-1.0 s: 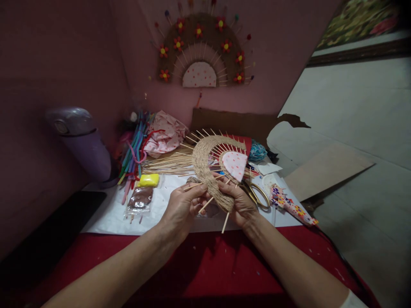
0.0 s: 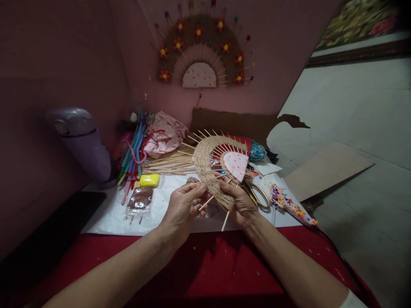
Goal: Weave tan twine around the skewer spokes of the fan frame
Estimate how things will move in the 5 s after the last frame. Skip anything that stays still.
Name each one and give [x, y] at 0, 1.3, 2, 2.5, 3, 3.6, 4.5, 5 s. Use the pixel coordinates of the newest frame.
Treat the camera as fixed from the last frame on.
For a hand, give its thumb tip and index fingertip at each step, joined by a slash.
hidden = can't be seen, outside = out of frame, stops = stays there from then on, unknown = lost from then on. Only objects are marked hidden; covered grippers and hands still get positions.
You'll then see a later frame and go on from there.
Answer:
woven fan frame with skewer spokes: [220, 166] [245, 156] [230, 159] [223, 164] stops
ball of tan twine: [192, 181] [195, 187] [180, 164] [199, 180] [210, 191] [209, 208] [208, 211] [207, 213]
left hand: [209, 184]/[208, 187] [198, 190]/[204, 183] [184, 163]/[181, 152] [197, 171]/[203, 169] [212, 184]/[215, 188] [215, 191]/[218, 201] [219, 192]/[214, 205] [220, 199]/[215, 207]
right hand: [219, 183]/[216, 173] [236, 170]/[235, 160] [221, 169]/[217, 176] [227, 171]/[227, 186] [220, 187]/[217, 184] [230, 176]/[227, 174] [215, 187]/[213, 188] [219, 184]/[215, 187]

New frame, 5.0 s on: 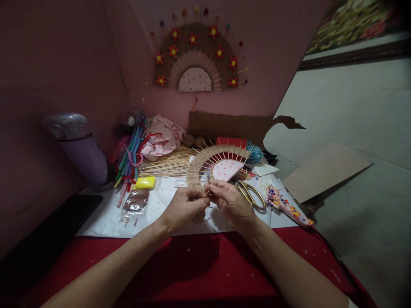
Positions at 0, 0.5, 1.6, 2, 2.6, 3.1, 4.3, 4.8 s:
ball of tan twine: [199, 215] [197, 197] [167, 172] [170, 172] [195, 191] [194, 193] [162, 186] hidden
left hand: [213, 201]/[208, 208] [201, 200]/[204, 200] [175, 171]/[175, 166] [184, 177]/[181, 169] [195, 194]/[205, 178] [193, 196]/[207, 176] [202, 190]/[203, 193] [188, 173]/[186, 180]
right hand: [211, 185]/[208, 188] [239, 167]/[241, 170] [275, 160]/[278, 164] [274, 160]/[278, 164] [202, 194]/[205, 196] [200, 196]/[202, 196] [203, 196]/[205, 196] [205, 195]/[209, 196]

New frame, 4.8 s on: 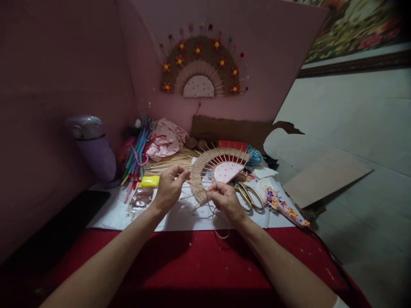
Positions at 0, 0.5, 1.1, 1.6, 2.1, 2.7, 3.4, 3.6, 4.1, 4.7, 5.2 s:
ball of tan twine: [174, 187] [174, 187] [174, 187] [174, 187] [174, 187] [174, 187] [174, 187] [174, 187] [174, 187] [174, 187] [165, 178]
left hand: [191, 171]/[190, 178] [176, 184]/[178, 181] [189, 184]/[190, 185] [189, 187]/[193, 190] [193, 192]/[198, 194] [195, 192]/[196, 196] [192, 194]/[195, 200] [183, 184]/[185, 189] [216, 256]/[212, 266] [203, 200]/[215, 191] [165, 174]/[170, 175]
right hand: [207, 193]/[210, 194] [218, 182]/[221, 185] [230, 176]/[233, 178] [205, 190]/[204, 177] [199, 194]/[202, 204] [202, 195]/[199, 200] [201, 198]/[195, 201] [203, 197]/[199, 202] [206, 190]/[204, 195] [206, 191]/[206, 196] [238, 173]/[237, 176]

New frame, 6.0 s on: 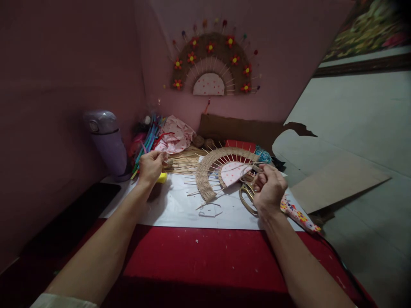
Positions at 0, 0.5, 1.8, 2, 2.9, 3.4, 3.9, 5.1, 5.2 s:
left hand: [167, 152]/[168, 157] [152, 154]/[158, 149] [217, 186]/[213, 191] [217, 189]/[214, 194] [215, 190]/[213, 197] [216, 190]/[213, 197] [217, 191]/[215, 193] [204, 181]/[201, 184] [203, 178]/[199, 181]
right hand: [264, 167]/[262, 167] [231, 199]/[212, 201] [216, 188]/[218, 188] [217, 186]/[214, 186] [218, 188]/[216, 188] [217, 190]/[219, 191] [217, 189]/[219, 192] [227, 171]/[228, 179] [227, 172]/[228, 178]

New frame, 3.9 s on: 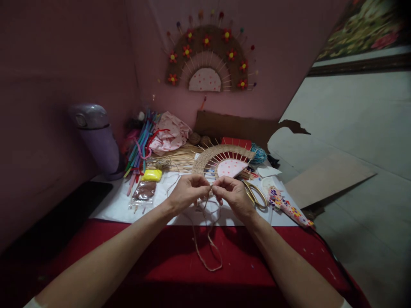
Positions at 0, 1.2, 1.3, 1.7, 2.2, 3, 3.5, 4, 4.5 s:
woven fan frame with skewer spokes: [221, 163] [222, 161] [224, 159] [244, 143] [251, 142] stops
left hand: [213, 188]/[211, 190] [200, 179]/[196, 181] [199, 176]/[195, 179] [190, 161]/[186, 166] [196, 171]/[192, 172] [197, 167]/[194, 173] [193, 170]/[195, 172] [193, 168]/[191, 171] [195, 168]/[191, 170]
right hand: [213, 187]/[215, 189] [223, 168]/[224, 177] [223, 169]/[225, 175] [239, 163]/[240, 167] stops

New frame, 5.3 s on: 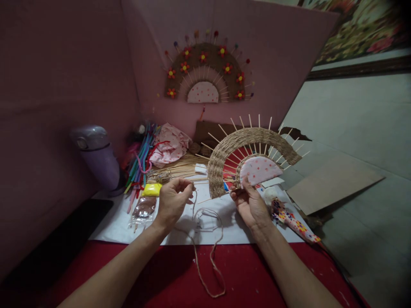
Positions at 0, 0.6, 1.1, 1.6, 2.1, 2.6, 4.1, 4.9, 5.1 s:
woven fan frame with skewer spokes: [250, 157] [248, 159] [239, 167] [239, 165] [243, 161] [240, 161] [237, 164] stops
left hand: [195, 186]/[193, 186] [190, 187]/[191, 186] [190, 186]/[191, 185] [190, 180]/[186, 180] [192, 182]/[187, 180] [194, 185]/[187, 182] [202, 190]/[199, 191] [204, 194]/[201, 197] [205, 193]/[203, 196]
right hand: [243, 178]/[244, 182] [240, 179]/[240, 183] [237, 180]/[236, 184] [233, 183]/[234, 185] stops

